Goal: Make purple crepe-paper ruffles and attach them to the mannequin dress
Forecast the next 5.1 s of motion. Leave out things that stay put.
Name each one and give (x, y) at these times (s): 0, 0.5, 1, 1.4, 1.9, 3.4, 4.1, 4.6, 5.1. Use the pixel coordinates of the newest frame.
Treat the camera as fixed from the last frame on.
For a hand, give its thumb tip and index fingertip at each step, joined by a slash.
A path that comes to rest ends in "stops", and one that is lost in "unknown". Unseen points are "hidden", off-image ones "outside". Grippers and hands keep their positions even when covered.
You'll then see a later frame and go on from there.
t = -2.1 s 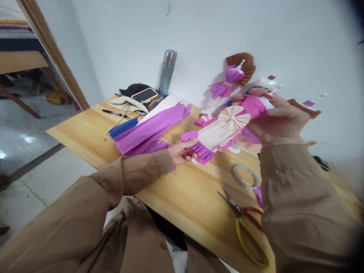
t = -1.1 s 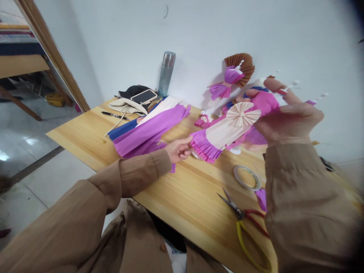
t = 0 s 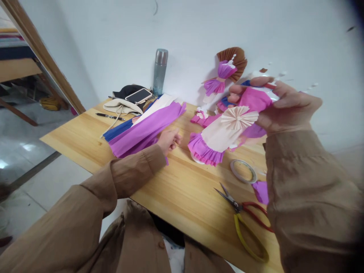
small mannequin in pink, cream and purple paper dress: (229, 129) (219, 149) (212, 158) (202, 148) (207, 139) (211, 145) (211, 140) (220, 150) (221, 150)
scissors with yellow and red handles: (241, 213) (241, 213) (241, 213) (241, 213) (241, 213) (241, 213) (243, 211) (285, 216) (269, 197)
left hand: (180, 129)/(182, 138) (199, 113)/(211, 100) (209, 104)/(214, 97) (187, 105)/(187, 101) (166, 117)/(160, 115) (179, 162)/(169, 170) (181, 162)/(170, 171) (186, 172)/(171, 182) (186, 172)/(171, 183)
right hand: (267, 103)/(252, 86) (241, 113)/(213, 97) (226, 116)/(195, 103) (232, 131)/(218, 120) (268, 147)/(248, 136) (251, 203)/(245, 195) (251, 222)/(249, 204) (263, 218)/(269, 198) (250, 193)/(256, 188)

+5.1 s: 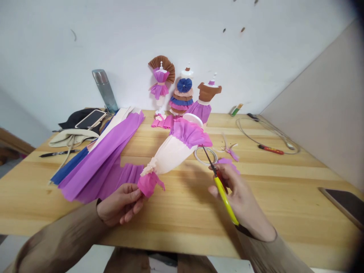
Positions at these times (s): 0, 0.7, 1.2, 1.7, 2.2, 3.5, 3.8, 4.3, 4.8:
left hand: (145, 189)/(136, 206) (146, 189)/(139, 204) (147, 189)/(139, 204) (147, 189)/(138, 205) (147, 189)/(139, 203) (144, 187)/(140, 196) stops
right hand: (204, 183)/(210, 175) (203, 176)/(209, 167) (207, 178)/(207, 168) (207, 178)/(209, 171) (207, 177)/(210, 173) (208, 180)/(215, 176) (207, 181)/(217, 180) (210, 180)/(217, 182) (208, 183)/(218, 185)

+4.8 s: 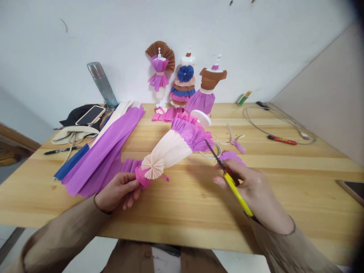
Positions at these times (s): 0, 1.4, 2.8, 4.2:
small mannequin in pink, cream and purple paper dress: (171, 148) (160, 152) (160, 164) (159, 165)
scissors with yellow and red handles: (227, 175) (224, 181) (215, 180) (218, 184)
left hand: (144, 181)/(142, 189) (131, 176)/(122, 186) unknown
right hand: (210, 177)/(221, 179) (215, 180)/(215, 168) (206, 179)/(207, 167) (211, 184)/(212, 173)

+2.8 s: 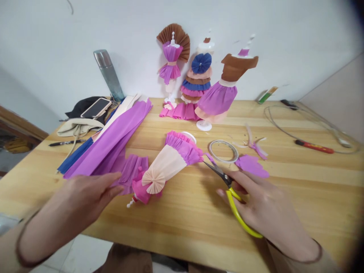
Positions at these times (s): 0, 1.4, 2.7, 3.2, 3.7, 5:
scissors with yellow and red handles: (231, 188) (233, 192) (259, 209) (228, 191) (222, 182) (217, 177)
right hand: (221, 185)/(222, 171) (225, 190)/(226, 177) (242, 207)/(246, 189) (215, 191)/(215, 180) (211, 182)/(212, 175) (202, 175)/(215, 179)

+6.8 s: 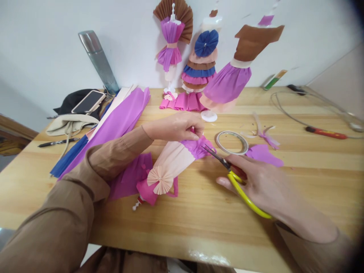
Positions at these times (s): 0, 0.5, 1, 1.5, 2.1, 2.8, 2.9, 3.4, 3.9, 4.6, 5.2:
left hand: (196, 137)/(196, 141) (197, 138)/(197, 143) (199, 139)/(199, 143) (200, 139)/(200, 144) (198, 140)/(202, 143) (192, 140)/(190, 142) (193, 140)/(191, 143) (194, 141)/(191, 143) stops
right hand: (215, 175)/(218, 162) (215, 173)/(214, 156) (216, 173)/(216, 158) (213, 173)/(217, 164) (215, 174)/(227, 174) (217, 174)/(219, 162) (216, 173)/(216, 156) (214, 173)/(217, 159) (216, 172)/(217, 158) (216, 173)/(224, 170) (212, 172)/(216, 159)

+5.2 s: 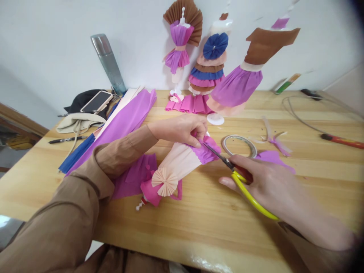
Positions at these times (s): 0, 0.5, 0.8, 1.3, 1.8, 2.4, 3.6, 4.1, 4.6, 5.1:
scissors with yellow and red handles: (237, 172) (237, 171) (236, 170) (235, 171) (235, 170) (235, 171) (233, 170) (235, 171) (278, 164) (252, 177)
left hand: (197, 144)/(194, 145) (196, 145)/(193, 145) (196, 144)/(193, 145) (198, 145)/(193, 144) (197, 145)/(194, 144) (197, 146)/(193, 144) (200, 149)/(195, 146) (197, 147)/(194, 146) (196, 143)/(209, 141) (224, 131)/(229, 133)
right hand: (219, 176)/(222, 163) (220, 174)/(222, 160) (219, 175)/(223, 163) (218, 176)/(226, 169) (218, 176)/(224, 163) (218, 176)/(222, 163) (215, 176)/(224, 165) (216, 175)/(226, 170) (251, 164)/(258, 164) (234, 177)/(249, 178)

